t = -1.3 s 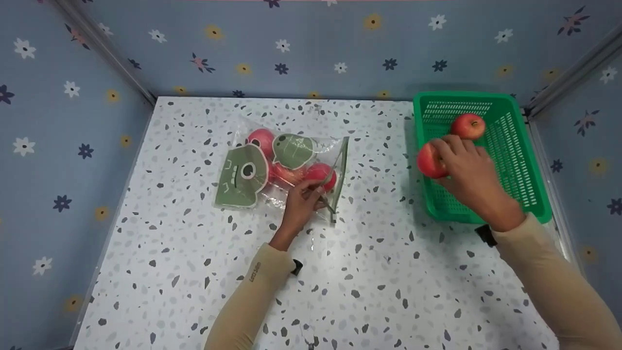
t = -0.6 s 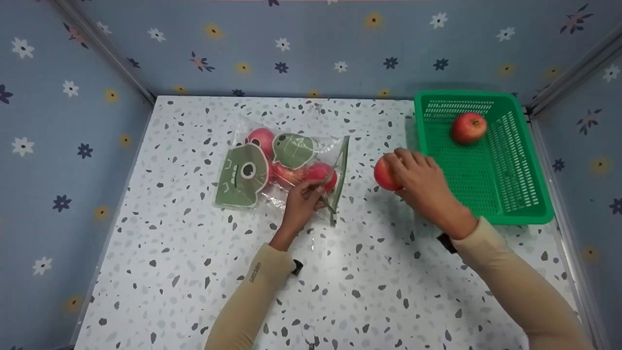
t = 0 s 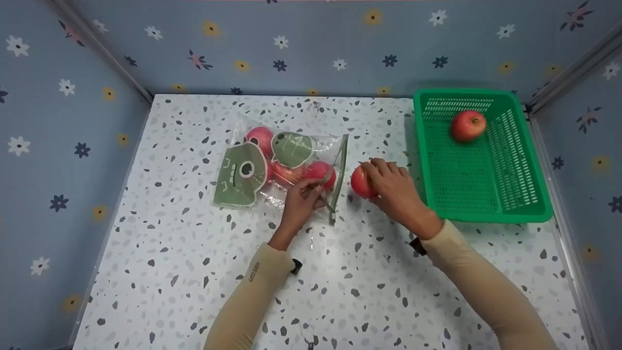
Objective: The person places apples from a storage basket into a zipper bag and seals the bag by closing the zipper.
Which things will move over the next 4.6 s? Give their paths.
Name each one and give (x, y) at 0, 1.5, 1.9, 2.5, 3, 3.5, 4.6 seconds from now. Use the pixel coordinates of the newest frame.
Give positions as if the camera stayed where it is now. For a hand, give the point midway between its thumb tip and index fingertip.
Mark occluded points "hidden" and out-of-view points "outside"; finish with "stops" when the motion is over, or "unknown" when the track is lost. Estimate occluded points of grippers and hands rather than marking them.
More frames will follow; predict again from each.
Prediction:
red apple: (365, 181) (339, 184) (336, 185) (328, 182) (323, 181) (317, 180) (318, 181)
right hand: (359, 179) (330, 179) (325, 179) (319, 178) (317, 177) (311, 176) (343, 177)

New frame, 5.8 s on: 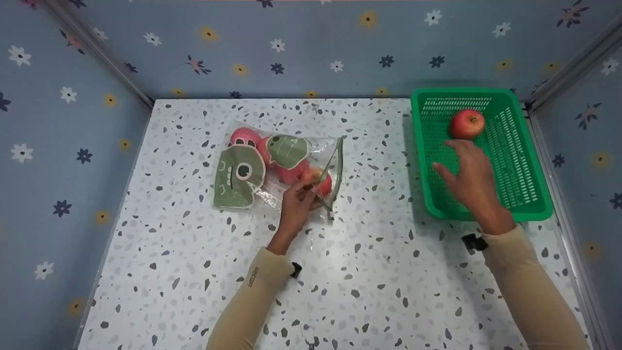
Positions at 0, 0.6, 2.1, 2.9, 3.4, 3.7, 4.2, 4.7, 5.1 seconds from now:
red apple: (466, 124) (466, 124) (464, 125) (464, 127) (459, 136) (458, 138) (455, 137) (447, 139) (430, 140)
right hand: (433, 150) (459, 131) (461, 123) (457, 124) (452, 131) (450, 132) (448, 134) (441, 136) (423, 136)

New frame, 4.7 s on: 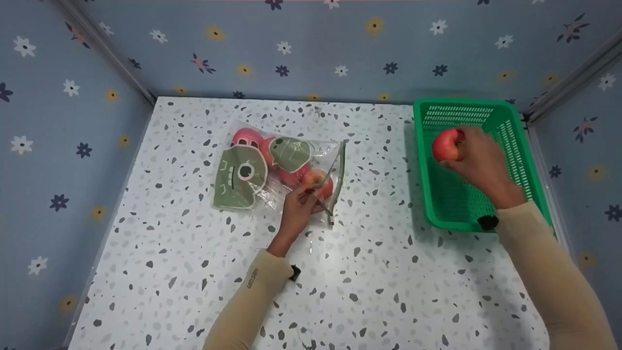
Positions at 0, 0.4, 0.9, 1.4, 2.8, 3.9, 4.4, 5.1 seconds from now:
red apple: (449, 146) (432, 146) (405, 156) (375, 170) (341, 182) (325, 177) (324, 176) (322, 171)
right hand: (442, 143) (426, 143) (398, 153) (368, 168) (332, 176) (320, 171) (321, 174) (317, 167)

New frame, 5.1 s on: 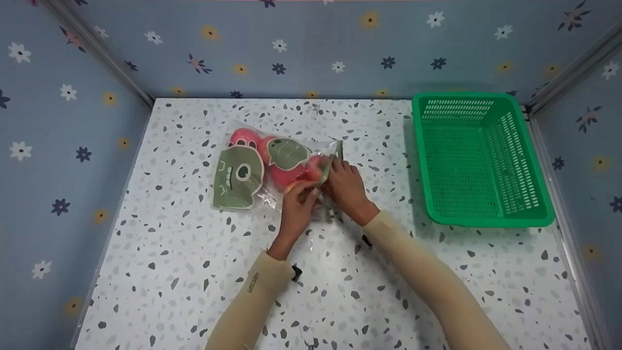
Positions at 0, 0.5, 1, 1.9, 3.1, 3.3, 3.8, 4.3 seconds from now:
left hand: (311, 183) (312, 184) (312, 186) (315, 188) (319, 208) (320, 209) (323, 213) (315, 211)
right hand: (316, 165) (326, 166) (338, 145) (331, 139) (337, 138) stops

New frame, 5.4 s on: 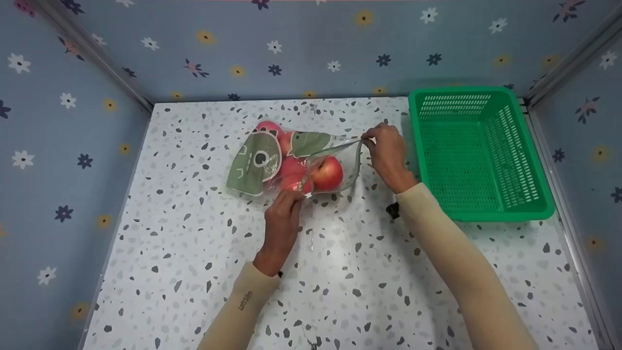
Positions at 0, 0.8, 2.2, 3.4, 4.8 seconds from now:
red apple: (296, 182) (301, 178) (314, 159) (314, 154) (326, 157)
red apple: (327, 173) (337, 158) (364, 148) (374, 144) hidden
clear zipper bag with green cartoon print: (294, 163) (313, 156) (335, 149) (344, 144) (349, 146)
left hand: (298, 194) (283, 177) (281, 135) (276, 117) (288, 112)
right hand: (356, 135) (379, 133) (412, 126) (428, 104) (320, 108)

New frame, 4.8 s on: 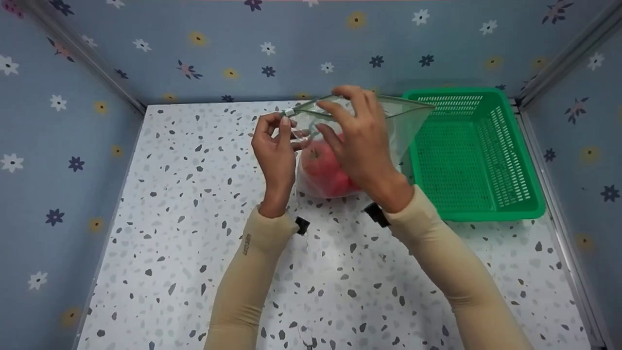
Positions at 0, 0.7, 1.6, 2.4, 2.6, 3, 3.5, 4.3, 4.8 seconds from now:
red apple: (319, 158) hidden (319, 163) (316, 164) (316, 164) (315, 166) (314, 166) (313, 169) (314, 177)
red apple: hidden hidden (346, 148) (347, 149) (347, 149) (344, 150) (343, 151) (337, 153) (337, 158)
clear zipper bag with green cartoon print: (342, 148) (348, 148) (344, 152) (343, 154) (343, 154) (341, 155) (341, 156) (339, 158) (340, 166)
left hand: (281, 114) (282, 117) (278, 120) (274, 122) (273, 123) (270, 124) (269, 125) (267, 128) (270, 137)
right hand: (312, 110) (285, 109) (325, 104) (362, 103) (371, 103) (382, 103) (391, 103) (404, 107) (416, 117)

